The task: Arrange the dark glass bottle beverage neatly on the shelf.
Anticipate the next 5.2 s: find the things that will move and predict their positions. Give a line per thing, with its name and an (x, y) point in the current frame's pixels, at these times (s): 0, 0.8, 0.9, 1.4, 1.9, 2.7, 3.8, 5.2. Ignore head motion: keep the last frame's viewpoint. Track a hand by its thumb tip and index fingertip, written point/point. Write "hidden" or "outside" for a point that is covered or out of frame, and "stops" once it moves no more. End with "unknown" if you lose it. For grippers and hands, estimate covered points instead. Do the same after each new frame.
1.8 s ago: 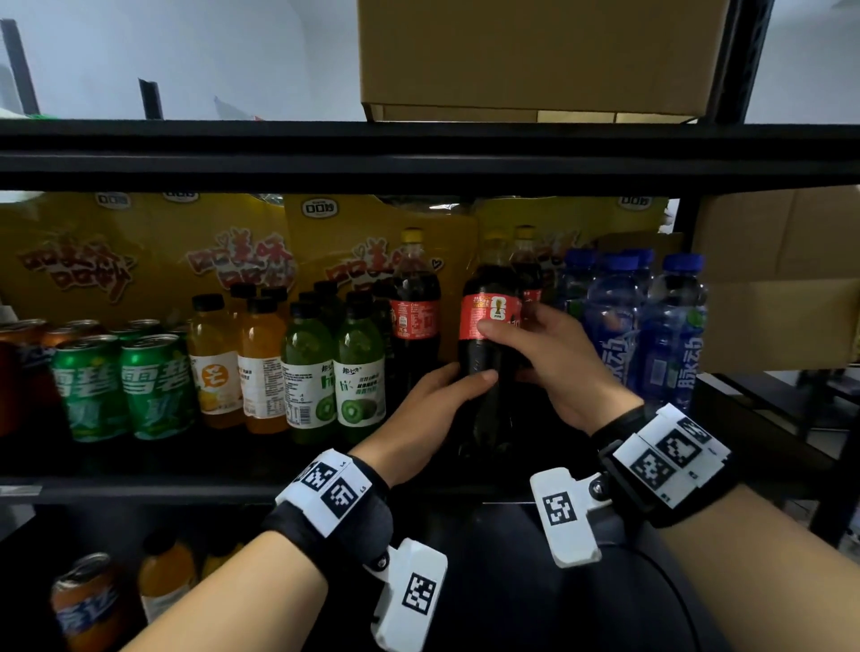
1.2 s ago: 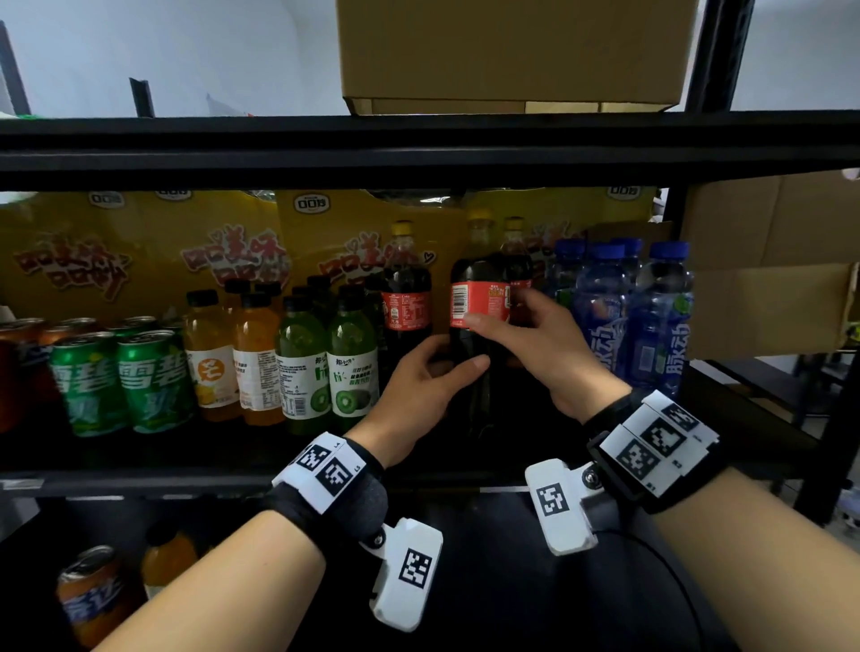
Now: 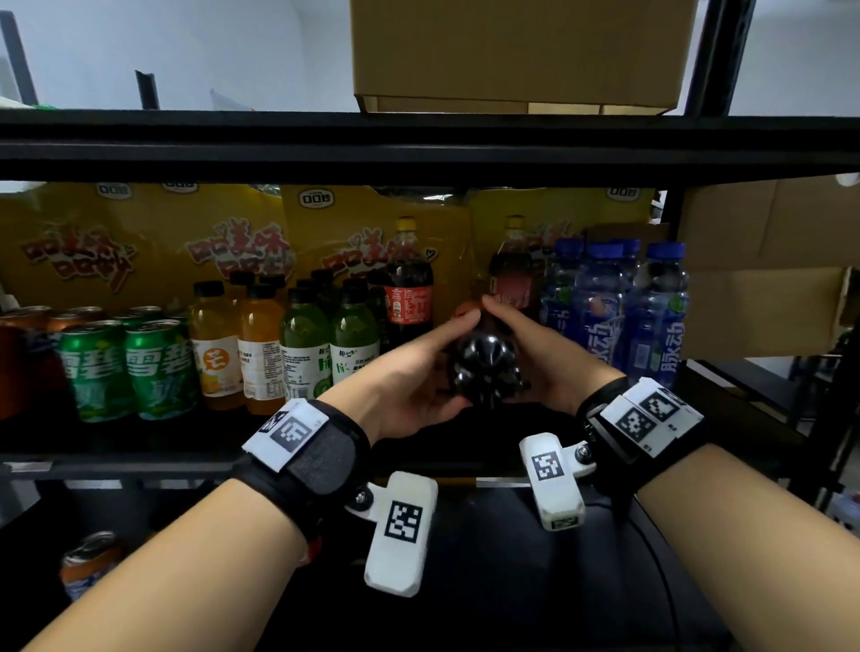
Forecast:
dark cola bottle with red label and yellow cap: (486, 360) (487, 328) (486, 342) (476, 320) (425, 326) (402, 321) stops
dark cola bottle with red label and yellow cap: (513, 289) (513, 289) (513, 289) (513, 289) (513, 289) (513, 289) (496, 316) (510, 325)
left hand: (480, 311)/(490, 351) (475, 359)/(475, 307) (481, 348)/(474, 298) (431, 319)/(435, 264) (445, 284)/(411, 239) (482, 318)/(483, 297) (506, 415)/(488, 374) (513, 375)/(508, 345)
right hand: (475, 298)/(461, 339) (469, 365)/(491, 295) (471, 370)/(489, 303) (451, 336)/(475, 284) (399, 342)/(431, 302) (484, 327)/(491, 313) (489, 304)/(523, 282) (490, 338)/(495, 315)

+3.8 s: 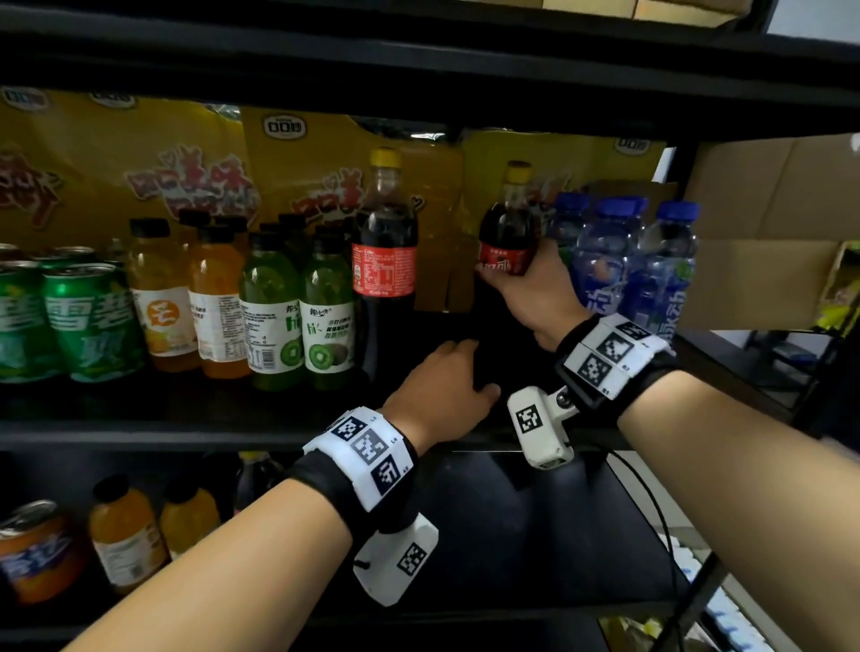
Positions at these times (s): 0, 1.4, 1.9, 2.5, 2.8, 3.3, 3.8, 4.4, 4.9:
dark cola bottle with red label and yellow cap: (505, 273) (537, 282) (526, 278) (529, 267) (527, 273) (513, 306) (515, 311) (525, 280) (521, 327)
left hand: (496, 385)/(477, 339) (513, 343)/(505, 309) (505, 348)/(505, 321) (507, 325)/(502, 315) (513, 338)/(505, 308) (503, 325)/(522, 339) (489, 259)/(521, 314) (501, 359)/(492, 279) (478, 342)/(489, 256)
right hand: (482, 262)/(520, 239) (489, 300)/(494, 274) (489, 288)/(505, 262) (481, 269)/(500, 247) (476, 282)/(500, 250) (477, 278)/(489, 282) (520, 269)/(461, 318) (483, 306)/(508, 255) (491, 353)/(496, 295)

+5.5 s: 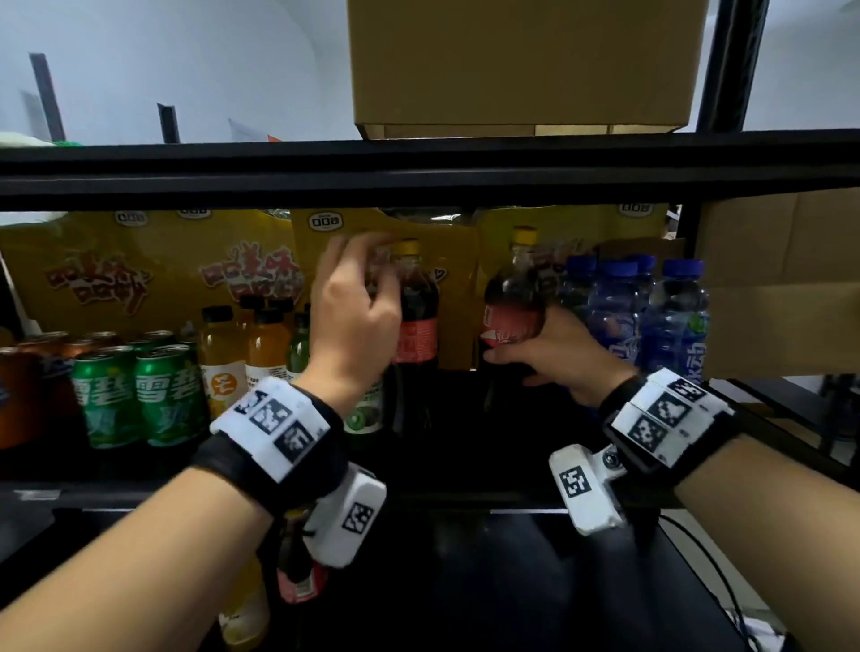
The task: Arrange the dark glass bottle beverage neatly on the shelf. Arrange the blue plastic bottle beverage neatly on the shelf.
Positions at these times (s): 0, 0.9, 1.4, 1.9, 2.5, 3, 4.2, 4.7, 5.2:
dark cola bottle with red label and yellow cap: (512, 332) (477, 327) (475, 323) stops
left hand: (387, 267)/(393, 240) (402, 272)/(420, 264) (434, 247)/(413, 260) (429, 265)/(412, 267) (421, 270)/(405, 280) (377, 296)/(367, 323) (464, 417)/(455, 391) (579, 419)/(559, 384) (640, 381)/(628, 359)
right hand: (481, 354)/(498, 318) (454, 334)/(469, 304) (450, 327)/(466, 305) (448, 326)/(448, 311) (459, 328)/(463, 315) (374, 379)/(423, 330) (521, 432)/(538, 400) (632, 416)/(653, 391) (636, 375)/(643, 362)

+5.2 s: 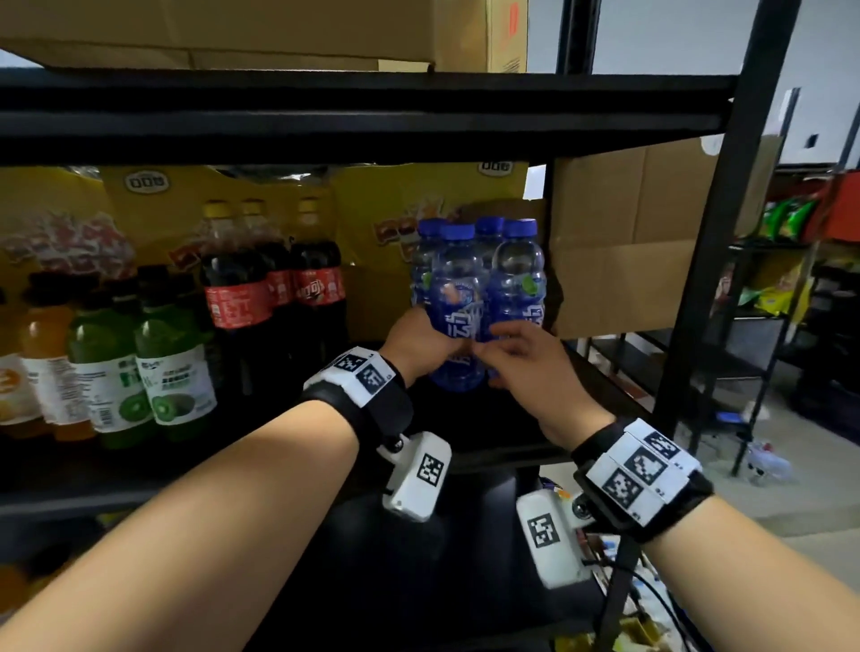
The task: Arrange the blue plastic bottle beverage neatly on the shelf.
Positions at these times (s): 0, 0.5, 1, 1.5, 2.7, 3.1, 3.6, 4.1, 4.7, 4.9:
blue plastic drink bottle: (458, 309) (419, 315) (386, 326) (391, 331) (381, 326) (387, 322) (382, 327) (381, 320) (370, 328) (372, 339)
left hand: (480, 347)/(472, 325) (425, 344)/(417, 323) (380, 365)/(378, 327) (379, 360)/(390, 336) (365, 344)/(391, 347) (360, 345)/(378, 333) (371, 353)/(388, 349) (381, 353)/(374, 333) (350, 277)/(391, 319) (365, 292)/(386, 322)
right hand: (473, 341)/(486, 328) (415, 334)/(432, 323) (399, 326)/(389, 325) (401, 337)/(401, 333) (407, 332)/(405, 323) (397, 341)/(400, 325) (392, 342)/(392, 327) (399, 324)/(396, 314) (395, 283)/(368, 310) (392, 287)/(368, 315)

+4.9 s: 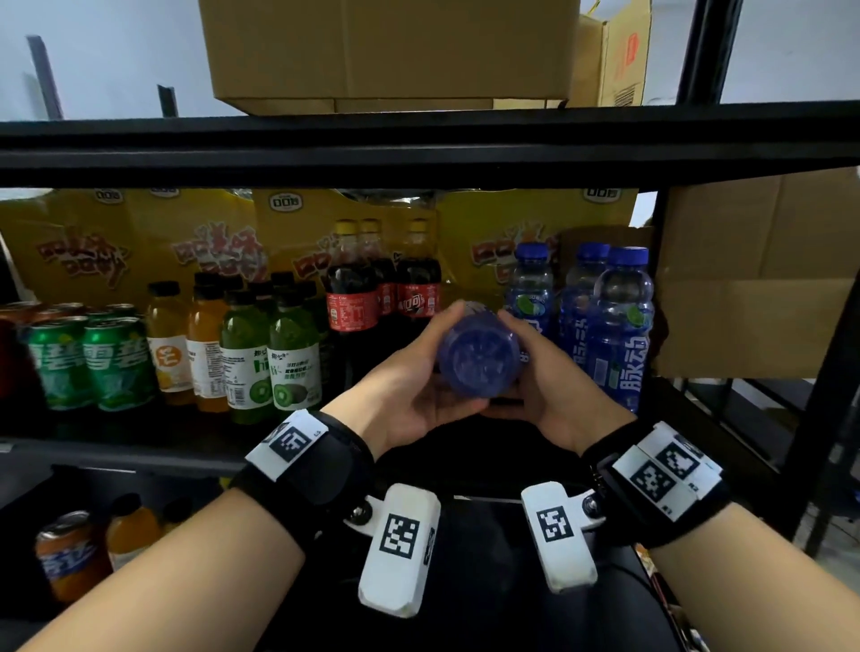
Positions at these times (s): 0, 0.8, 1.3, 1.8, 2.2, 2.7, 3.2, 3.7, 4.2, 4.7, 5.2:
blue plastic drink bottle: (480, 354) (505, 335) (478, 336) (464, 328) (474, 323) (465, 318) stops
blue plastic drink bottle: (531, 298) (531, 298) (531, 298) (523, 317) (527, 319) (519, 316) (517, 335) (488, 350) (459, 351) (465, 342) (472, 346)
left hand: (473, 309)/(483, 339) (492, 365)/(476, 294) (485, 296)/(452, 239) (492, 292)/(484, 244) (493, 286)/(489, 244) (488, 281)/(490, 233) (509, 303)/(506, 249) (496, 362)/(491, 351) (467, 374)/(483, 365) (457, 370)/(468, 346) (458, 372)/(471, 355)
right hand: (493, 307)/(466, 332) (473, 377)/(516, 309) (466, 345)/(478, 322) (500, 295)/(509, 272) (515, 283)/(537, 253) (511, 288)/(530, 259) (509, 280)/(522, 259) (499, 263)/(499, 267) (481, 356)/(487, 339) (488, 367)/(488, 348) (493, 359)/(488, 355)

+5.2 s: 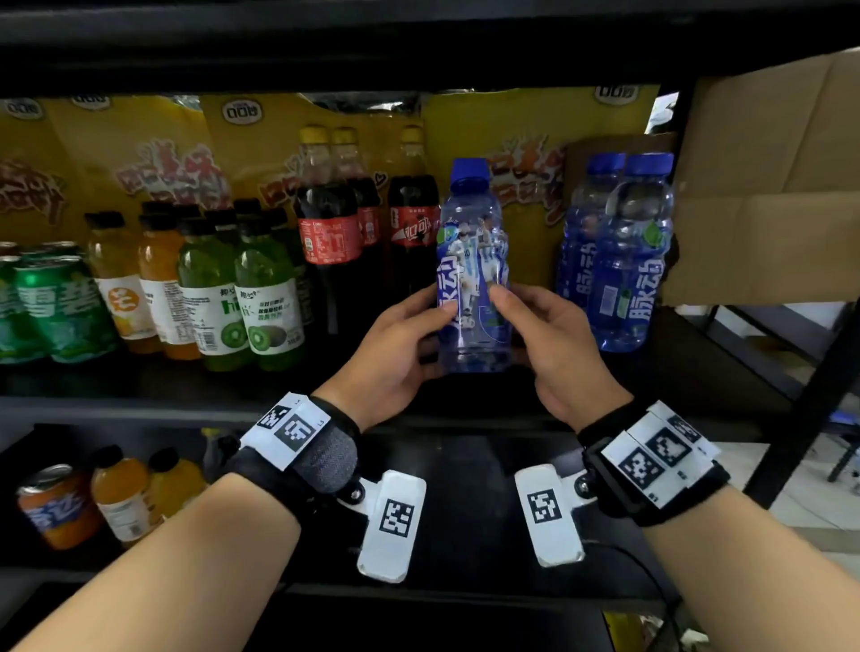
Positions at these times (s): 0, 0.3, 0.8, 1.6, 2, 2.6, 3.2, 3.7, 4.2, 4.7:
blue plastic drink bottle: (473, 270) (469, 270) (471, 271) (485, 272) (489, 273) (500, 279) (500, 286) (520, 274) (524, 273) (473, 308)
left hand: (454, 305)/(467, 286) (458, 305)/(460, 296) (455, 306)/(453, 291) (462, 305)/(459, 273) (459, 311)/(448, 284) (487, 315)/(488, 314) (448, 294)/(481, 321) (488, 219)/(535, 281) (542, 295)/(532, 288) (493, 320)/(476, 227)
right hand: (493, 289)/(486, 285) (484, 295)/(474, 285) (493, 291)/(477, 285) (499, 290)/(494, 284) (503, 284)/(485, 280) (521, 273)/(498, 267) (516, 255)/(505, 259) (521, 252)/(462, 280) (554, 203)/(494, 250) (447, 353)/(469, 257)

